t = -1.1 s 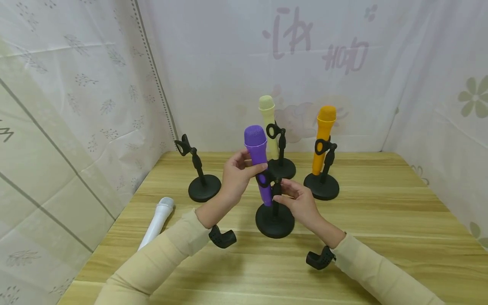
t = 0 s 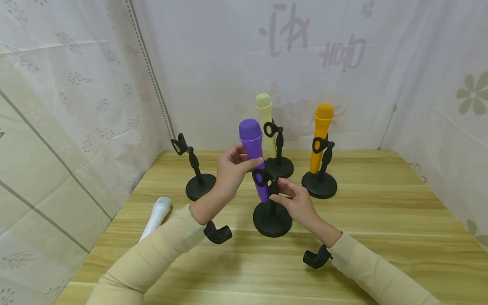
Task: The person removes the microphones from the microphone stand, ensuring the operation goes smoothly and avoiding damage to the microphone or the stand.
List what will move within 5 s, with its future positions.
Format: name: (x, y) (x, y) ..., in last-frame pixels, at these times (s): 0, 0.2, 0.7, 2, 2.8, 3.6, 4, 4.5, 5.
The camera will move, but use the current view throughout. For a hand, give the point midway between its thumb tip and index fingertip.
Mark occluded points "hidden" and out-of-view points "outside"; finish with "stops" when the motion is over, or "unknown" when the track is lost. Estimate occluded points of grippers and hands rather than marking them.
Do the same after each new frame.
purple microphone: (257, 161) (256, 159) (254, 153) (250, 146) (248, 141) (238, 131) (230, 126) (219, 124) (210, 129)
left hand: (252, 152) (251, 150) (249, 144) (243, 133) (242, 129) (230, 118) (220, 113) (208, 111) (198, 115)

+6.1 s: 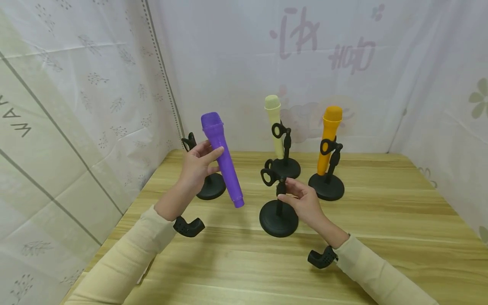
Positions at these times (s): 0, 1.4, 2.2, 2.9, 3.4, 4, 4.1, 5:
purple microphone: (223, 160) (223, 192) (216, 215) (203, 225) (197, 232) (194, 236) (193, 237) (191, 242)
black microphone stand: (280, 202) (279, 194) (271, 176) (263, 165) (257, 157) (252, 154) (251, 154) (245, 157)
left hand: (214, 143) (215, 175) (213, 198) (202, 207) (197, 213) (194, 218) (193, 219) (191, 223)
right hand: (274, 189) (273, 182) (266, 163) (258, 151) (249, 143) (244, 141) (243, 141) (237, 144)

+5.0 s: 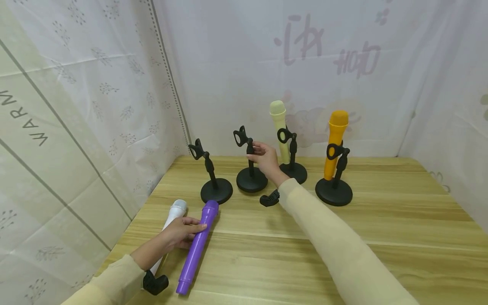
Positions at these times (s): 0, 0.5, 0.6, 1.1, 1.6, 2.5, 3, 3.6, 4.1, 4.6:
left hand: (198, 228) (198, 228) (198, 228) (199, 227) (198, 226) (197, 226) (197, 226) (193, 217) (201, 198) (218, 185)
right hand: (243, 149) (243, 150) (244, 150) (244, 151) (242, 152) (242, 152) (245, 153) (254, 155) (263, 158) (276, 162)

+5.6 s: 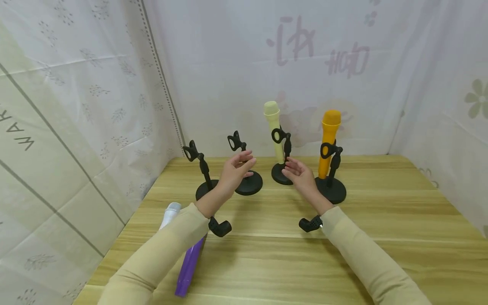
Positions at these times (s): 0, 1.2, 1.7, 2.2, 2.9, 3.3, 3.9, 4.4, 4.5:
pale yellow microphone: (275, 133) (275, 133) (276, 133) (276, 133) (275, 132) (276, 131) (275, 135) (275, 144) (274, 145)
black microphone stand: (287, 156) (287, 156) (287, 158) (288, 157) (287, 157) (287, 157) (287, 163) (288, 173) (288, 176)
left hand: (248, 156) (265, 124) (267, 121) (267, 119) (268, 119) (269, 118) (268, 121) (267, 130) (267, 133)
right hand: (280, 164) (286, 153) (283, 147) (282, 144) (282, 144) (282, 143) (282, 149) (283, 159) (283, 161)

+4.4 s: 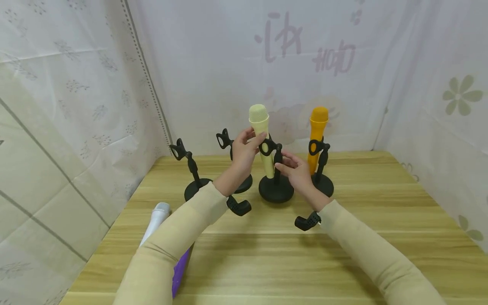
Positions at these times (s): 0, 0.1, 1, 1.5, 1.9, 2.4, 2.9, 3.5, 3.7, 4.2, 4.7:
pale yellow microphone: (264, 141) (263, 143) (265, 156) (268, 165) (269, 170) (270, 174) stops
black microphone stand: (277, 171) (277, 174) (280, 188) (283, 198) (284, 202) (285, 206) stops
left hand: (256, 128) (256, 130) (257, 144) (261, 153) (262, 159) (263, 164) stops
right hand: (272, 156) (273, 159) (275, 174) (279, 184) (280, 189) (280, 193) stops

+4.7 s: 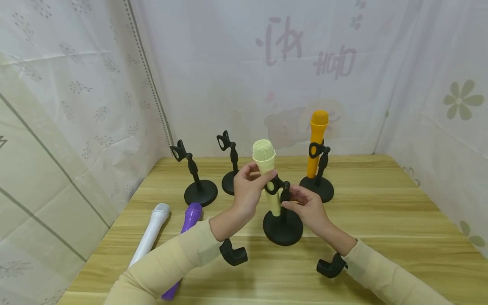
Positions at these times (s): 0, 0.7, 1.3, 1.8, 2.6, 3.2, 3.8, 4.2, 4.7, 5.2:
pale yellow microphone: (269, 178) (270, 175) (269, 173) (269, 171) (266, 164) (265, 163) (262, 160) (261, 159) (258, 158) (256, 159)
left hand: (265, 168) (265, 166) (263, 162) (262, 159) (260, 152) (258, 150) (255, 147) (252, 146) (249, 145) (246, 144)

